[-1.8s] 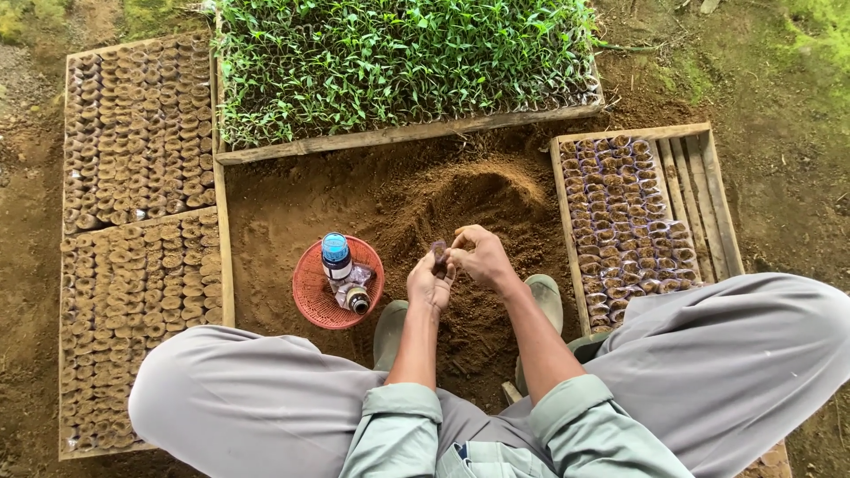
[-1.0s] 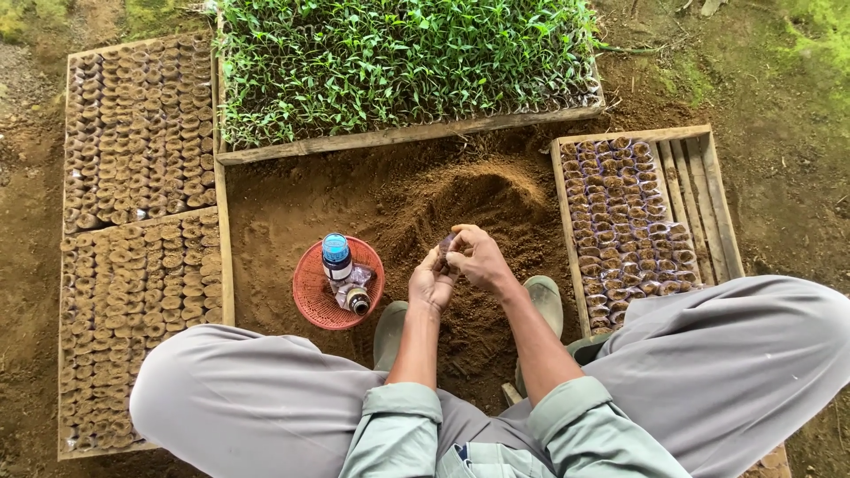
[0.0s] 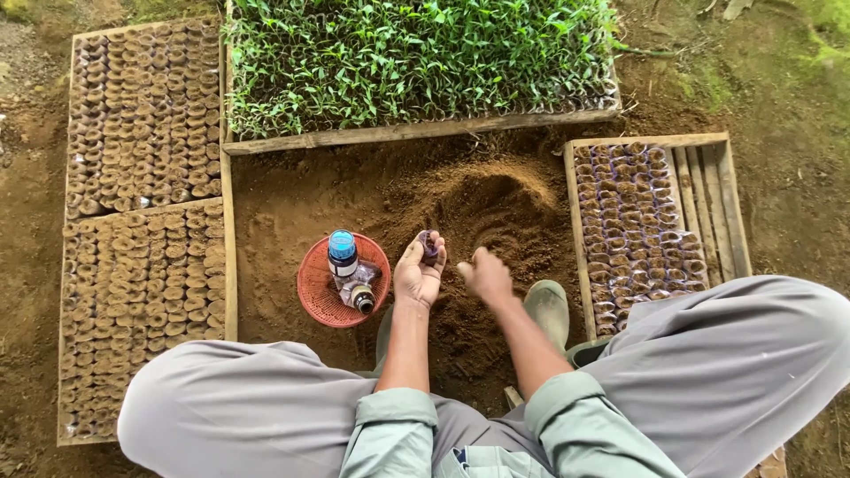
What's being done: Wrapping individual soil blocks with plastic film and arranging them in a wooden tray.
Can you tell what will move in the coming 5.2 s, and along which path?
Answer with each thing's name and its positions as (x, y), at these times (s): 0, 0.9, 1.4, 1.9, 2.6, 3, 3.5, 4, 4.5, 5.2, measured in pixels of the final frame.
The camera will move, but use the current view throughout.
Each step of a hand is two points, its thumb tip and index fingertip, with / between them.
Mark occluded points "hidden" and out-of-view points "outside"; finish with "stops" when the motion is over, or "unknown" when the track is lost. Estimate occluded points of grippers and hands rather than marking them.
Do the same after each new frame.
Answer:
soil block in plastic sleeve: (429, 244) (434, 248) (443, 245) (438, 247) (426, 252) (423, 250) (442, 246) (447, 250) (442, 253) (436, 258)
left hand: (416, 241)/(422, 231) (419, 243)/(425, 231) (428, 241)/(433, 232) (423, 241)/(432, 234) (414, 247)/(420, 241) (409, 244)/(415, 237) (426, 241)/(432, 234) (432, 240)/(437, 234) (429, 243)/(441, 243) (421, 247)/(428, 252)
right hand: (458, 268)/(473, 266) (465, 248)/(466, 245) (452, 236)/(449, 232) (458, 228)/(456, 227) (436, 301)/(449, 285) (439, 308)/(439, 301) (462, 239)/(454, 236) (451, 250)/(451, 237) (480, 254)/(482, 252) (448, 321)/(444, 318)

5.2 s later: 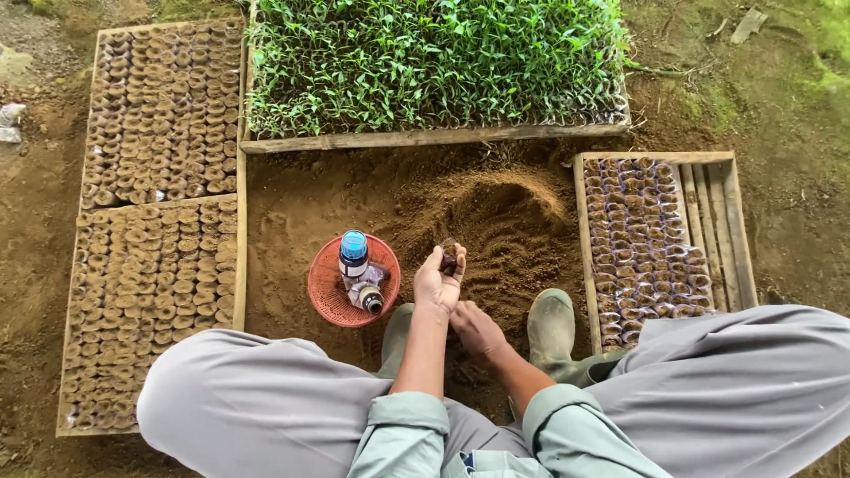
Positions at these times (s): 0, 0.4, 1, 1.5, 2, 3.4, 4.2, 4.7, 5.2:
soil block in plastic sleeve: (449, 258) (452, 255) (464, 252) (469, 257) (473, 254) (482, 260) (491, 251) (507, 252) (530, 249)
left hand: (435, 246)/(441, 251) (439, 243)/(445, 242) (453, 244)/(457, 241) (462, 243)/(464, 243) (462, 243)/(467, 240) (474, 242)/(487, 236) (473, 244)/(483, 236) (486, 242)/(495, 234) (519, 241)/(525, 232)
right hand: (457, 321)/(453, 317) (487, 257)/(487, 250) (478, 257)/(467, 241) (474, 250)/(480, 240) (482, 245)/(484, 238) (491, 258)/(490, 260) (482, 249)/(492, 238) (530, 240)/(531, 242) (540, 252)/(540, 253)

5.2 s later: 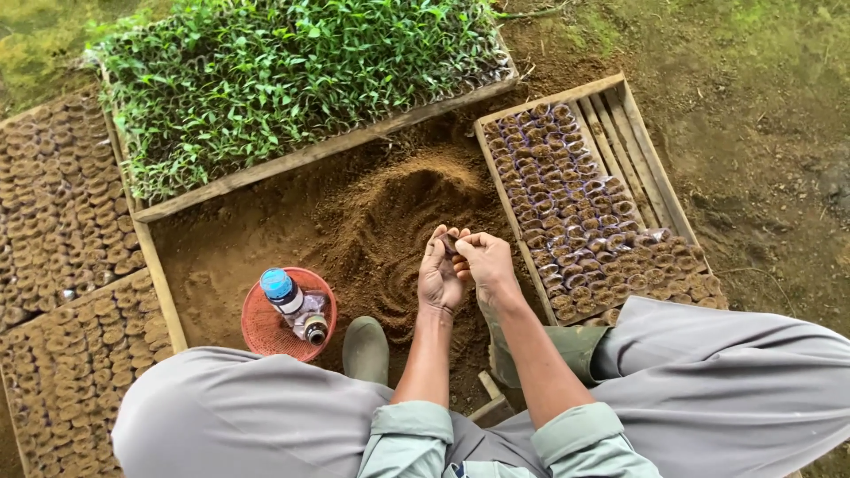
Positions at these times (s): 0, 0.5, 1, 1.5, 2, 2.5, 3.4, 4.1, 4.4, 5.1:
soil block in plastic sleeve: (450, 243) (482, 239) (492, 244) (497, 251) (539, 222) (603, 182) (588, 183) (583, 188) (602, 175) hidden
left hand: (437, 239)/(441, 228) (466, 226)/(477, 216) (481, 229)/(485, 219) (493, 238)/(493, 229) (531, 212)/(531, 200) (563, 189)/(580, 179) (552, 197)/(581, 178) (544, 200)/(573, 180) (539, 200)/(566, 177) (436, 259)/(439, 262)
right hand: (459, 243)/(460, 243) (494, 240)/(492, 240) (499, 249)/(497, 243) (508, 245)/(499, 244) (556, 215)/(543, 206) (610, 182)/(599, 172) (591, 185)/(575, 176) (597, 193)/(576, 186) (618, 176)/(606, 157) (442, 243)/(437, 239)

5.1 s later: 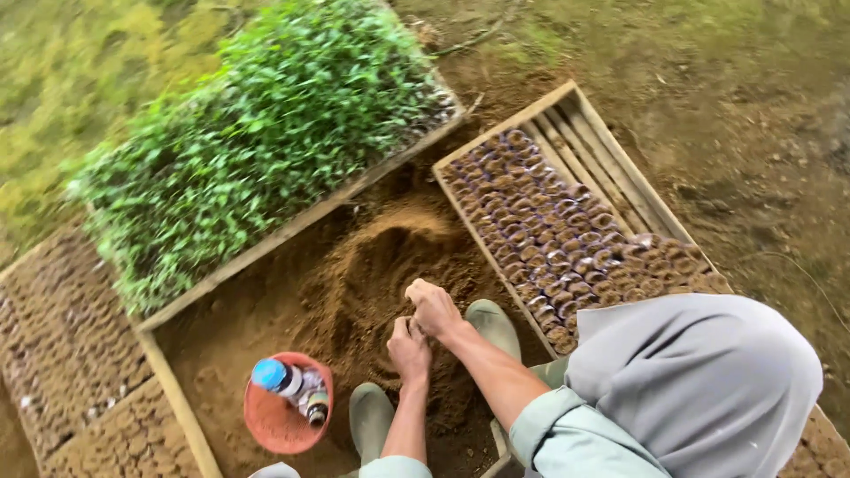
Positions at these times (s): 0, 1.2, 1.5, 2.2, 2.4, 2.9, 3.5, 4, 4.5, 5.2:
small clear plastic sleeve: hidden hidden hidden (299, 395) (315, 378) (368, 355) (388, 347) (390, 341) (387, 340) (395, 341)
left hand: (414, 320)/(419, 322) (356, 399)/(368, 388) (355, 404)/(362, 394) (355, 394)/(357, 387) (326, 395)/(341, 384) (358, 360)/(362, 364) (366, 351)/(376, 358) (381, 350)/(381, 343) (382, 345)/(384, 347) (393, 349)/(386, 345)
right hand: (416, 304)/(409, 301) (296, 399)/(307, 395) (305, 394)/(310, 392) (308, 392)/(309, 395) (324, 373)/(323, 381) (376, 346)/(378, 355) (398, 332)/(402, 337) (395, 326)/(405, 339) (396, 331)/(400, 333) (401, 339)/(399, 337)

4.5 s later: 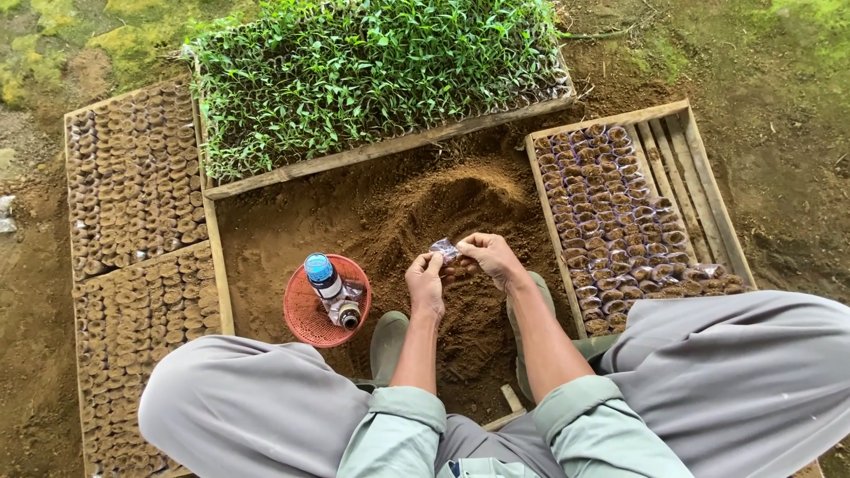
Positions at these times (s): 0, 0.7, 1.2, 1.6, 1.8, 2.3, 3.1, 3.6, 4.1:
right hand: (456, 244)/(458, 249) (458, 253)/(456, 251) (459, 250)/(459, 247) (459, 253)/(456, 249) (456, 254)/(453, 247) (455, 252)/(452, 244) (471, 242)/(470, 243) (475, 237)/(470, 242) (461, 244)/(457, 246)

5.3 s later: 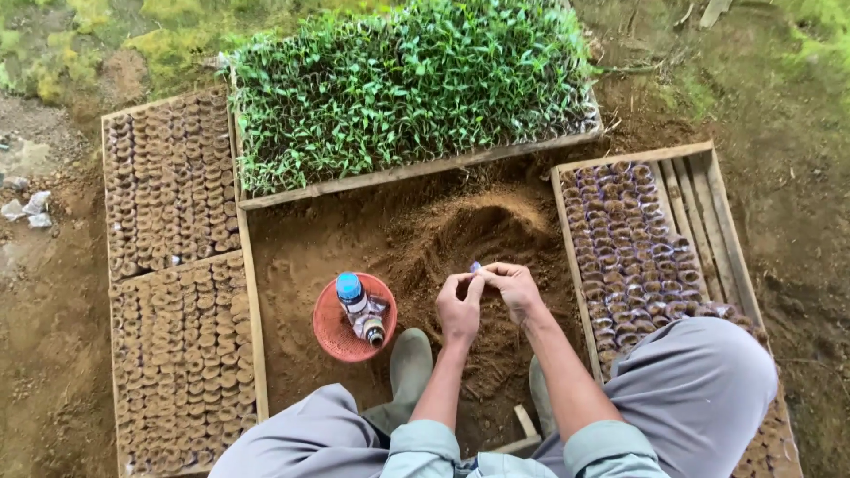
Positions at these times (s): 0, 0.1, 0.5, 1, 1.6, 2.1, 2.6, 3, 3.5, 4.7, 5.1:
small clear plastic sleeve: (475, 270) (474, 274) (480, 286) (467, 290) (465, 283) (461, 283) (438, 283) (422, 288) (424, 282) (450, 279) (451, 285)
left hand: (482, 278)/(478, 278) (473, 279)/(475, 284) (479, 293)/(477, 294) (463, 296)/(460, 298) (458, 281)/(460, 287) (450, 275)/(457, 283) (427, 280)/(432, 286) (411, 284)/(419, 288) (413, 280)/(420, 286) (446, 291)/(449, 284) (455, 295)/(446, 281)
right hand: (477, 269)/(477, 271) (480, 272)/(479, 274) (484, 293)/(481, 297) (474, 287)/(473, 289) (474, 284)/(470, 279) (468, 285)/(466, 279) (459, 279)/(456, 274) (435, 253)/(433, 229) (459, 283)/(456, 279) (455, 289)/(454, 290) (460, 289)/(457, 292)

